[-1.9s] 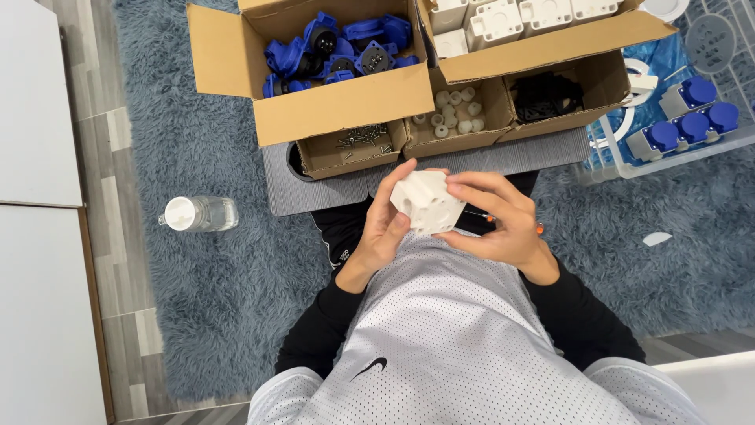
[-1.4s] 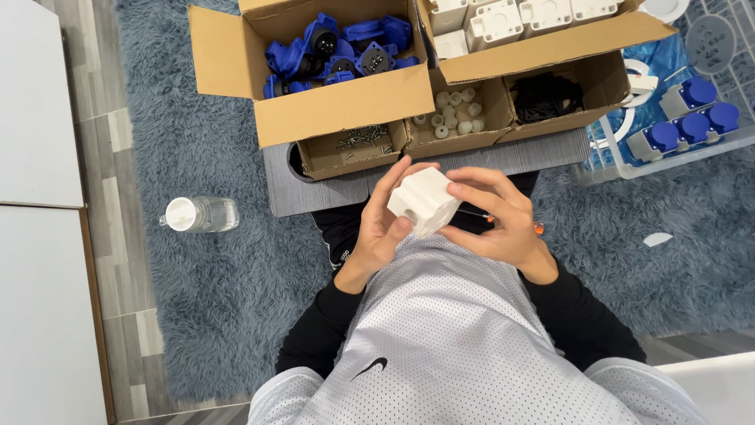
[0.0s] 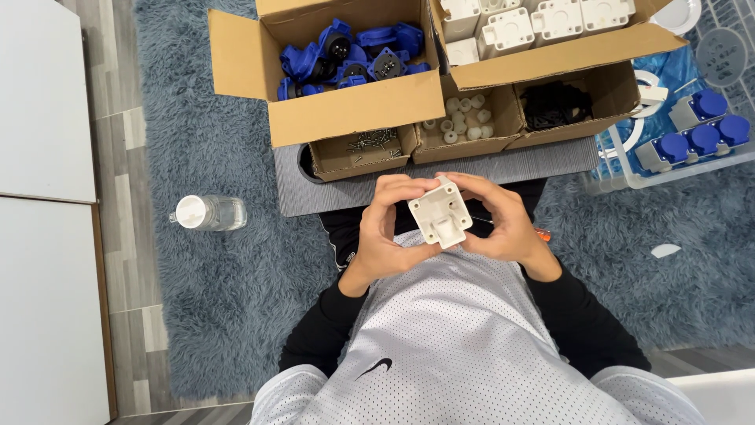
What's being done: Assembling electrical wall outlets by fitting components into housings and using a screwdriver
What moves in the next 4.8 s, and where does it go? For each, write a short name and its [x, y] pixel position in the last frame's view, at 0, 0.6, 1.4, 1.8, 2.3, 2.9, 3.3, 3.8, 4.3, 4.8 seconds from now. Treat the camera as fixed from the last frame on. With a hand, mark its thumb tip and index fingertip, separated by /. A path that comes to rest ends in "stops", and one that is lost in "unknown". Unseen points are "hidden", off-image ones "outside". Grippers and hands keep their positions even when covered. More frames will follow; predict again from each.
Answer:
white plastic outlet housing: [440, 214] [461, 199] [457, 39] [448, 39] [457, 42] stops
assembled white outlet with blue cover: [663, 151] [663, 151] [663, 151] [663, 151] [663, 151] [630, 146] [666, 120] [468, 220] [420, 202] [423, 199]
left hand: [452, 243]/[426, 194] [459, 241]/[430, 179] [453, 223]/[446, 190] [448, 223]/[440, 194] [439, 215]/[435, 196] [433, 216]/[429, 198] [434, 216]/[431, 197] [460, 245]/[470, 224] [424, 219]/[419, 187] [416, 203]/[421, 188]
right hand: [448, 235]/[449, 178] [467, 230]/[472, 164] [465, 59]/[451, 11] [471, 46]/[462, 17] unknown

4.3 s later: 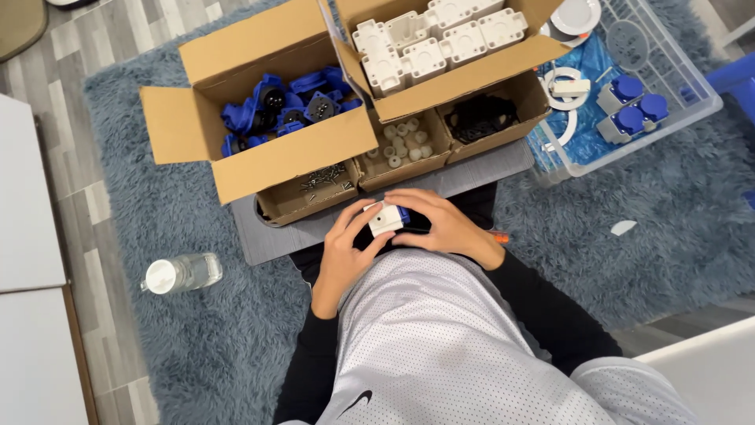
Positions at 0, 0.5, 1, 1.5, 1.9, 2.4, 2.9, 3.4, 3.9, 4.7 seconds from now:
orange-handled screwdriver: [500, 237] [500, 237] [500, 237] [500, 237] [500, 237] [500, 237] [500, 237] [500, 237] [500, 237] [465, 236]
left hand: [392, 234]/[381, 205] [383, 220]/[385, 206] [392, 213]/[375, 218] [388, 216]/[389, 208] [383, 221]/[398, 210] [389, 220]/[393, 204] [389, 212]/[393, 201] [381, 207]/[380, 208] [371, 196]/[371, 200] [388, 181]/[385, 180]
right hand: [394, 242]/[386, 201] [395, 231]/[388, 199] [395, 231]/[388, 200] [394, 231]/[389, 199] [396, 229]/[389, 198] [397, 228]/[390, 198] [396, 230]/[390, 197] [396, 227]/[390, 195] [401, 228]/[404, 187] [495, 246]/[488, 233]

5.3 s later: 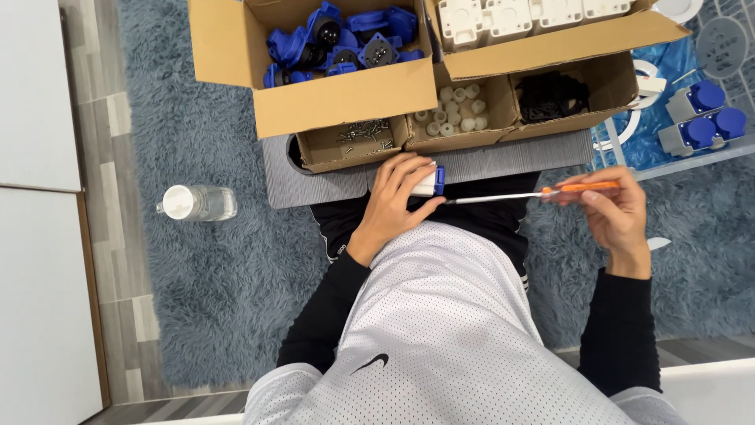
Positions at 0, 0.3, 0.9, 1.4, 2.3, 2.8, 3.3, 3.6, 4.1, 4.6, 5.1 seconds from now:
right hand: [588, 194]/[590, 184] [593, 180]/[594, 179] [582, 181]/[584, 176] [566, 193]/[571, 181] [560, 202]/[566, 188] [562, 191]/[564, 180] [560, 184]/[553, 181] [557, 202]/[563, 180] [563, 198]/[569, 184] [560, 190]/[562, 177] [560, 178]/[554, 177]

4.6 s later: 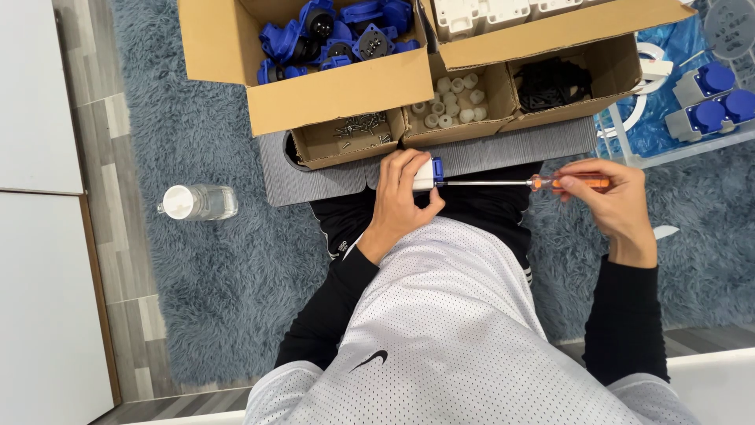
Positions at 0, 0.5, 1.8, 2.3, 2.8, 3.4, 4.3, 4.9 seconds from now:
orange-handled screwdriver: [540, 182] [538, 183] [545, 181] [550, 178] [552, 178] [548, 176] [560, 167] [553, 167]
left hand: [435, 188]/[427, 153] [434, 187]/[427, 155] [439, 187]/[430, 157] [439, 188]/[431, 157] [441, 187]/[431, 155] [437, 186]/[425, 158] [397, 145]/[379, 153] [439, 191]/[419, 155]
right hand: [563, 183]/[565, 170] [562, 171]/[557, 169] [569, 188]/[575, 171] [570, 193]/[581, 163] [573, 192]/[581, 169] [570, 189]/[576, 179] [584, 185]/[591, 170] [599, 164]/[600, 158]

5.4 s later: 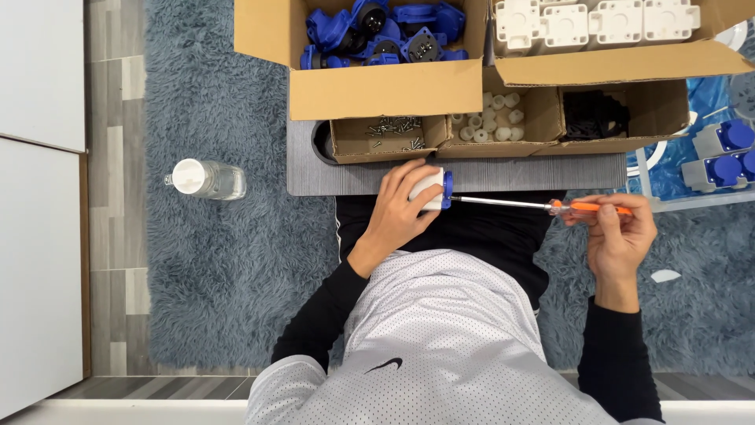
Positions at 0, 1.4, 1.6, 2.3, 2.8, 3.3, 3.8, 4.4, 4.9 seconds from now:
orange-handled screwdriver: [558, 208] [547, 205] stops
right hand: [606, 205]/[609, 200] [568, 223]/[582, 208] [577, 200]/[561, 202] [578, 196]/[562, 201] [571, 221]/[580, 206] [573, 209]/[570, 205] [566, 226]/[582, 195] [568, 221]/[576, 206] [571, 218]/[577, 206]

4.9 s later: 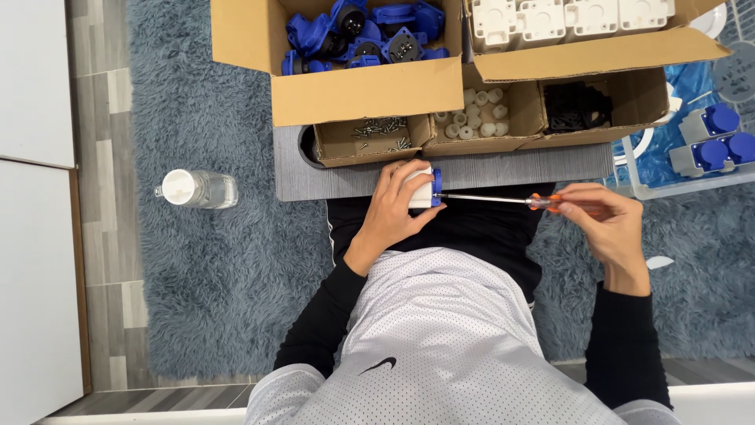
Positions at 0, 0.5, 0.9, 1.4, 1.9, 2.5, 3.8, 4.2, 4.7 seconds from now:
orange-handled screwdriver: [538, 202] [539, 205] [540, 203] [541, 200] [542, 199] [540, 200] [558, 200] stops
left hand: [443, 205]/[432, 175] [444, 205]/[433, 175] [444, 205]/[433, 175] [444, 205]/[433, 175] [444, 205]/[433, 175] [444, 204]/[433, 175] [435, 191]/[442, 180] [393, 140]/[384, 137] [448, 207]/[427, 159]
right hand: [563, 210]/[568, 198] [563, 204]/[562, 194] [564, 203]/[560, 188] [562, 211]/[564, 192] [559, 216]/[565, 194] [562, 217]/[569, 198] [586, 211]/[590, 199] [595, 212]/[599, 197] [602, 200]/[602, 189]

